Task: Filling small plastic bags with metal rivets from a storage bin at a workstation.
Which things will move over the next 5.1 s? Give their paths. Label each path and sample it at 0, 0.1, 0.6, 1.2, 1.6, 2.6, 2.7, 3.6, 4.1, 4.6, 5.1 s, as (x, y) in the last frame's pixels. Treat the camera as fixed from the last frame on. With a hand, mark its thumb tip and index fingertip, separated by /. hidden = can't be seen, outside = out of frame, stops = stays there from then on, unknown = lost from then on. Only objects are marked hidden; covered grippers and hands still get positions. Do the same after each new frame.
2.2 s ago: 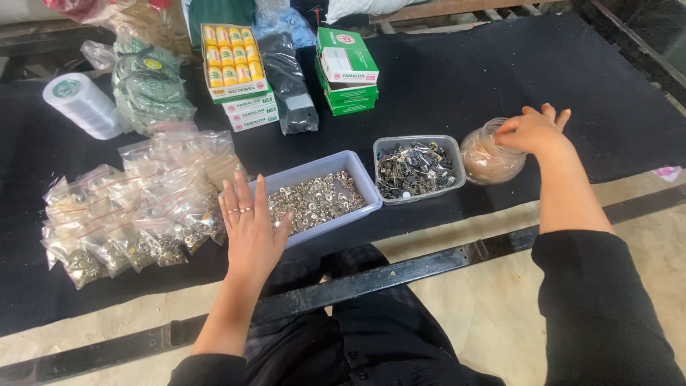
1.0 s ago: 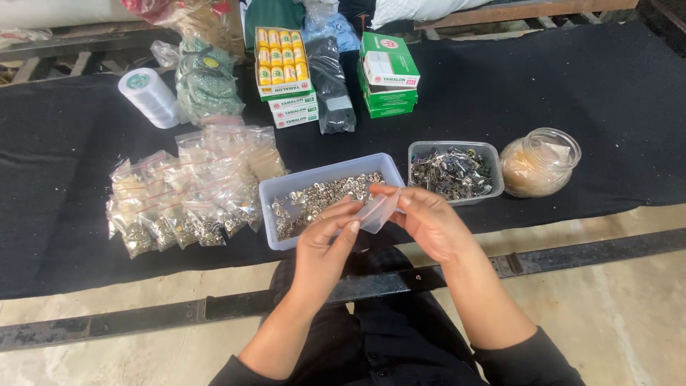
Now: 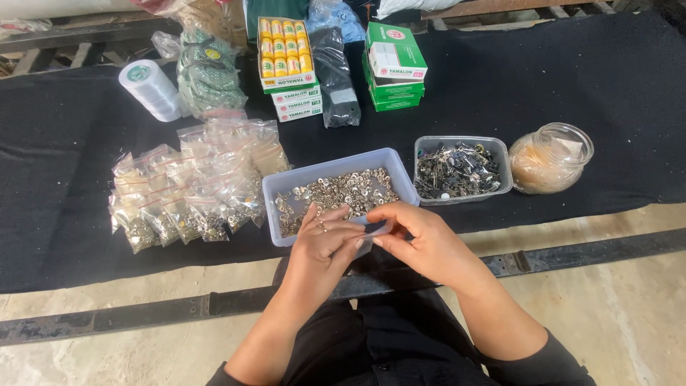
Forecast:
small clear zip bag: (366, 238) (362, 237) (361, 239) (358, 288) (336, 257) (288, 190) (291, 189) (307, 194) (315, 197) stops
left hand: (363, 239)/(365, 238) (365, 239)/(359, 241) (370, 245)/(355, 244) (369, 288)/(372, 278) (367, 309)/(375, 295) (302, 193)/(287, 164) (305, 187)/(285, 163) (326, 203)/(309, 177) (331, 209)/(320, 182) (330, 209)/(319, 186) (331, 209)/(319, 188)
right hand: (376, 239)/(369, 218) (381, 240)/(374, 214) (371, 244)/(365, 240) (373, 291)/(356, 283) (368, 321)/(371, 321) (330, 200)/(319, 190) (319, 215)/(309, 200) (360, 208)/(355, 201) (353, 189)/(346, 179) (346, 184)/(341, 174) (328, 184)/(319, 174)

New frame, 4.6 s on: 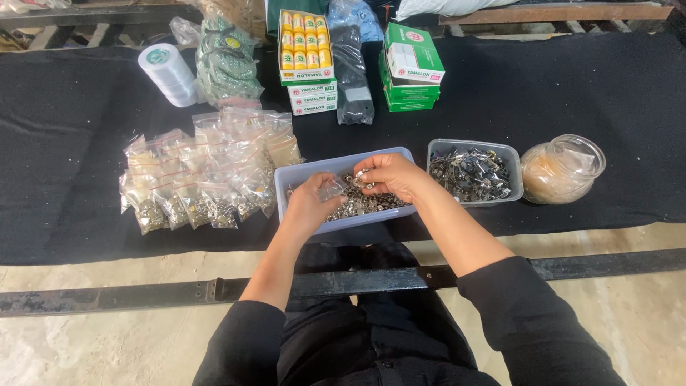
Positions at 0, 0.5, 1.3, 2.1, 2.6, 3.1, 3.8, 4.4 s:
right hand: (360, 179)/(356, 168) (343, 177)/(335, 167) (342, 181)/(328, 179) (361, 209)/(351, 192) (354, 186)/(346, 177) (344, 177)/(332, 169) (338, 178)/(324, 178) (334, 176)/(320, 178)

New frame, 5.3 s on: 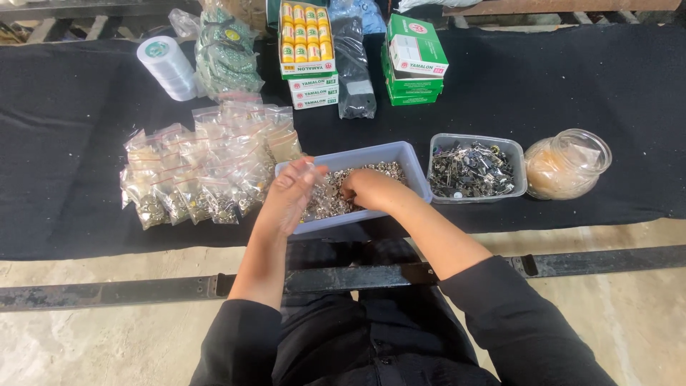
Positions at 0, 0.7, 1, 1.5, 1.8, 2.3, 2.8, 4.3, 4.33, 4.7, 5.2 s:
small clear zip bag: (312, 184) (325, 185) (320, 187) (350, 209) (360, 208) (368, 239) (166, 225) (148, 202) stops
left hand: (314, 175)/(311, 158) (338, 195)/(330, 171) (334, 187)/(327, 166) (350, 193)/(346, 144) (363, 208)/(366, 177) (373, 237)/(382, 225) (135, 207)/(176, 215) (79, 216)/(57, 222) (78, 219)/(57, 221) (101, 222)/(77, 214) (270, 211)/(256, 174)
right hand: (356, 201)/(349, 198) (337, 171)/(332, 172) (352, 168)/(346, 169) (359, 179)/(356, 181) (369, 181)/(372, 184) (373, 216)/(375, 220) (402, 236)/(393, 228) (617, 142)/(612, 142) (617, 144)/(611, 145) (588, 155)/(579, 150) (589, 125)/(588, 123)

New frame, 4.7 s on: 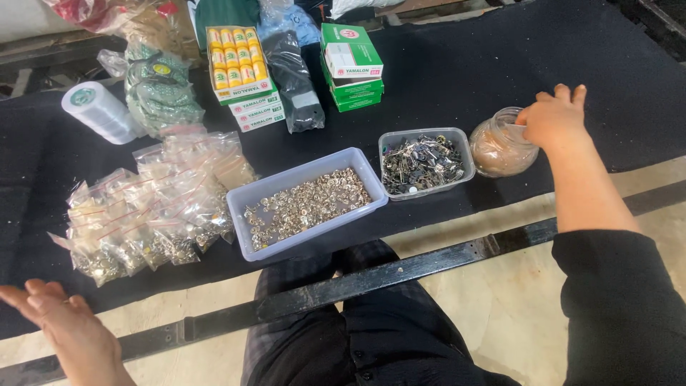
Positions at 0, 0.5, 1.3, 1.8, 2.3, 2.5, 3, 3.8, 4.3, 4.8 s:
small clear zip bag: hidden (502, 102) (307, 229) (324, 261) (331, 304) (327, 308) (314, 319) (266, 314) (226, 217) (271, 195)
left hand: (28, 300)/(0, 296) (213, 251)/(194, 214) (298, 242)/(306, 224) (332, 270)/(327, 271) (334, 299)/(335, 299) (336, 311)/(342, 295) (330, 339)/(337, 315) (269, 330)/(283, 292) (238, 228)/(227, 196) (286, 203)/(265, 176)
right hand: (525, 132)/(517, 128) (509, 108)/(508, 107) (356, 226)/(353, 217) (334, 264)/(323, 256) (340, 306)/(329, 305) (340, 323)/(334, 321) (324, 336)/(344, 331) (264, 250)/(261, 235) (310, 221)/(303, 211) (318, 211)/(307, 210)

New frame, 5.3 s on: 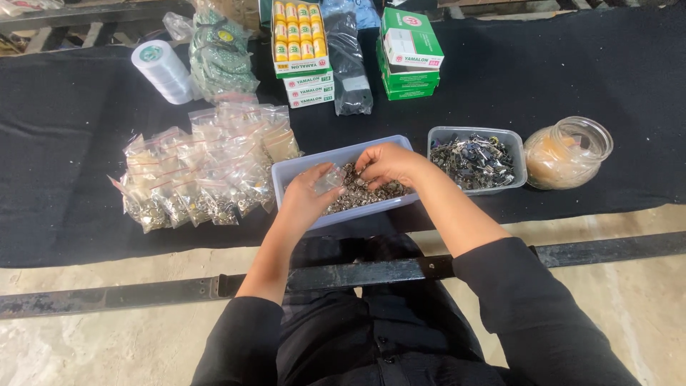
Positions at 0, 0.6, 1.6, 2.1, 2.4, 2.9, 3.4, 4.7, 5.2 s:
small clear zip bag: (329, 180) (328, 183) (327, 181) (326, 179) (302, 167) (321, 177) (325, 179) (330, 180) (334, 181)
left hand: (344, 193)/(332, 166) (343, 190)/(328, 169) (344, 191)/(329, 172) (338, 189)/(326, 170) (314, 170)/(306, 152) (336, 185)/(324, 160) (344, 190)/(330, 170) (338, 195)/(329, 162) (339, 195)/(341, 180)
right hand: (361, 179)/(355, 168) (339, 168)/(335, 156) (340, 169)/(326, 165) (345, 165)/(330, 164) (369, 198)/(358, 179) (364, 181)/(357, 180) (334, 165)/(330, 161) (335, 175)/(341, 175) (339, 165)/(338, 165)

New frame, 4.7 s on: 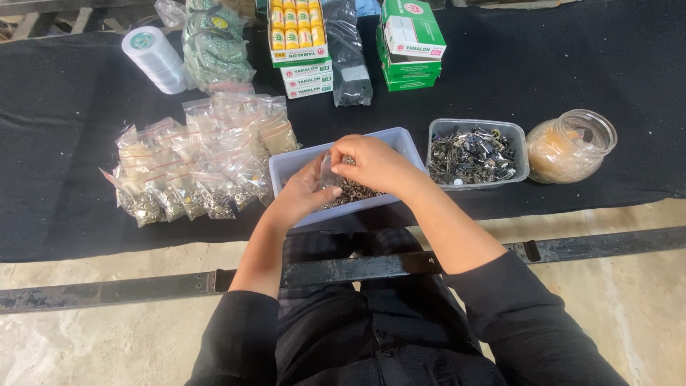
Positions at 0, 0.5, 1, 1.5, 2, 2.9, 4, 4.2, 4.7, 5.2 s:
small clear zip bag: (329, 175) (333, 176) (332, 179) (338, 189) (183, 176) hidden (124, 210) stops
brown-stained plastic zip bag: hidden hidden hidden hidden hidden hidden hidden hidden (602, 112) (434, 150)
left hand: (337, 190)/(328, 156) (339, 190)/(341, 175) (342, 190)/(342, 173) (336, 184)/(342, 181) (159, 176)/(167, 173) (106, 193)/(108, 202) (197, 237)/(163, 223) (197, 236)/(164, 222) (194, 235)/(157, 220) (398, 246)/(384, 192)
right hand: (335, 170)/(341, 170) (339, 160)/(337, 160) (340, 167)/(344, 169) (348, 183)/(350, 182) (407, 191)/(399, 179) (426, 208)/(416, 201) (578, 132)/(572, 136) (578, 127)/(582, 139) (646, 102)/(645, 101) (479, 159)/(478, 167)

